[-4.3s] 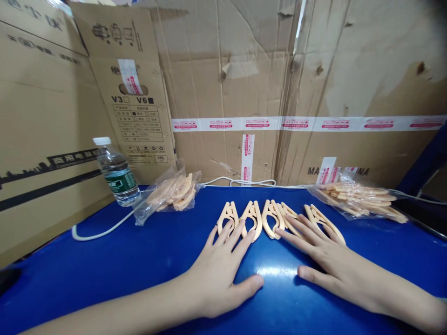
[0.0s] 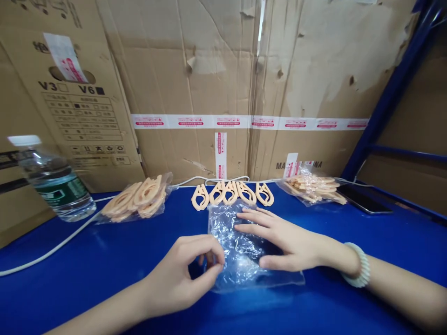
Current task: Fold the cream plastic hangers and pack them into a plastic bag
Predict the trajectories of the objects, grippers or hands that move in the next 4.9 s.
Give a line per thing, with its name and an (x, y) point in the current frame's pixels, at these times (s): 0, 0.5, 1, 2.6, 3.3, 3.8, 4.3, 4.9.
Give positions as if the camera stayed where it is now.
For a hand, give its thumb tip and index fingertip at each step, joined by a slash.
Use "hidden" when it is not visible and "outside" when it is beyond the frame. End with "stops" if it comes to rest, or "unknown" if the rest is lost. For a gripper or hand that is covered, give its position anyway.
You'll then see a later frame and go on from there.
cream folding hanger: (264, 195) (264, 195) (264, 194) (283, 323) (261, 235) (261, 240) stops
cream folding hanger: (246, 193) (246, 193) (246, 193) (246, 193) (246, 193) (246, 193) (248, 194) (257, 200)
clear plastic bag: (250, 249) (250, 254) (252, 252) (252, 254) (245, 260) (252, 265) stops
left hand: (217, 263)/(222, 272) (227, 288)/(228, 293) (217, 279)/(245, 283) (217, 302)/(255, 303) (212, 300)/(254, 306) (211, 308)/(253, 308) stops
right hand: (258, 270)/(235, 228) (261, 281)/(237, 231) (286, 200)/(258, 189) outside (265, 258)/(263, 253) (259, 189)/(239, 186) (256, 192)/(238, 189) (272, 201)/(259, 198)

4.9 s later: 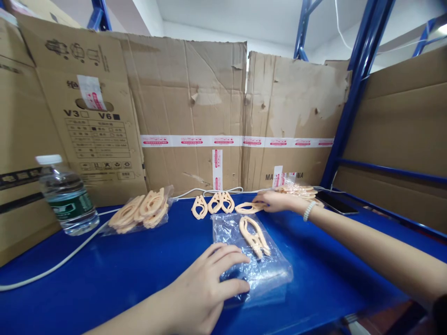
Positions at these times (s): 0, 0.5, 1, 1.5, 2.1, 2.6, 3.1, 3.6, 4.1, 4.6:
cream folding hanger: (250, 207) (251, 205) (251, 205) (251, 205) (250, 202) (254, 201) (288, 289) (233, 242) (230, 237) (226, 234)
left hand: (219, 295)/(251, 290) (217, 291)/(252, 289) (218, 290)/(252, 289) (218, 291)/(252, 289) (219, 291)/(251, 286) (218, 285)/(251, 274) (221, 280)/(247, 257) (222, 276)/(245, 248) (224, 275)/(247, 257) (221, 281)/(246, 261)
right hand: (263, 207)/(252, 206) (264, 201)/(261, 203) (262, 210)/(264, 207) (269, 210)/(266, 211) (264, 206)/(259, 204) (266, 201)/(260, 198) (308, 300)/(295, 290) (247, 271)/(231, 257) (232, 295)/(227, 264) (228, 318)/(225, 261)

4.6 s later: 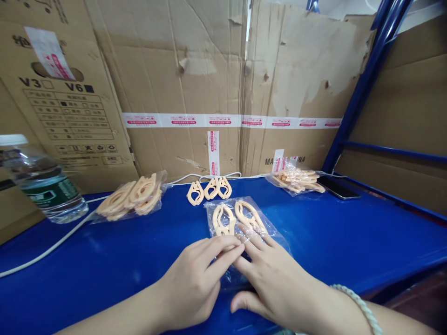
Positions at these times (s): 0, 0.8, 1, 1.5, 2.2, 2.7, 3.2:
cream folding hanger: (224, 188) (224, 187) (226, 189) (228, 189) (230, 192) (249, 188) (281, 274)
left hand: (216, 270)/(244, 249) (222, 262)/(241, 253) (220, 259)/(240, 251) (221, 261)/(242, 252) (221, 262)/(242, 254) (221, 262)/(242, 254) (219, 254)/(240, 235)
right hand: (224, 306)/(221, 248) (232, 186)/(217, 181) (238, 188)/(224, 184) (240, 188)/(226, 183) (242, 186)/(231, 189) (263, 181)/(258, 185) (316, 287)/(296, 287)

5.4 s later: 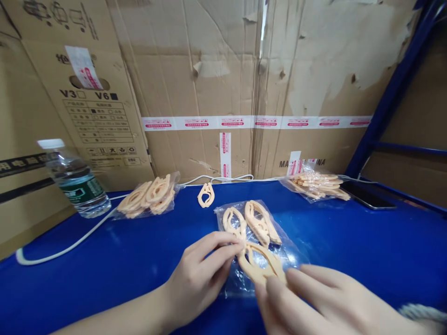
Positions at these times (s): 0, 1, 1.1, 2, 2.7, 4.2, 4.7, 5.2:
cream folding hanger: (206, 195) (205, 197) (205, 196) (303, 292) (263, 225) hidden hidden hidden
clear plastic bag: (255, 248) (260, 253) (259, 252) (257, 249) (252, 243) (256, 285) (255, 293) (306, 319)
left hand: (228, 256)/(246, 251) (227, 262)/(246, 269) (227, 262)/(244, 270) (226, 251)/(248, 247) (212, 244)/(233, 256) unknown

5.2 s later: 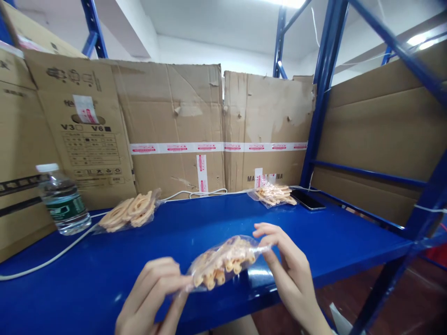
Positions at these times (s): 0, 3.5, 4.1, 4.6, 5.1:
clear plastic bag: (223, 262) (275, 184) (276, 181) (272, 186) (275, 184)
left hand: (185, 270)/(191, 276) (263, 187)/(259, 185) (273, 191)/(271, 185) (270, 195)/(268, 189) (275, 185)/(272, 180)
right hand: (266, 245)/(260, 252) (272, 172)/(268, 175) (272, 173)/(268, 177) unknown

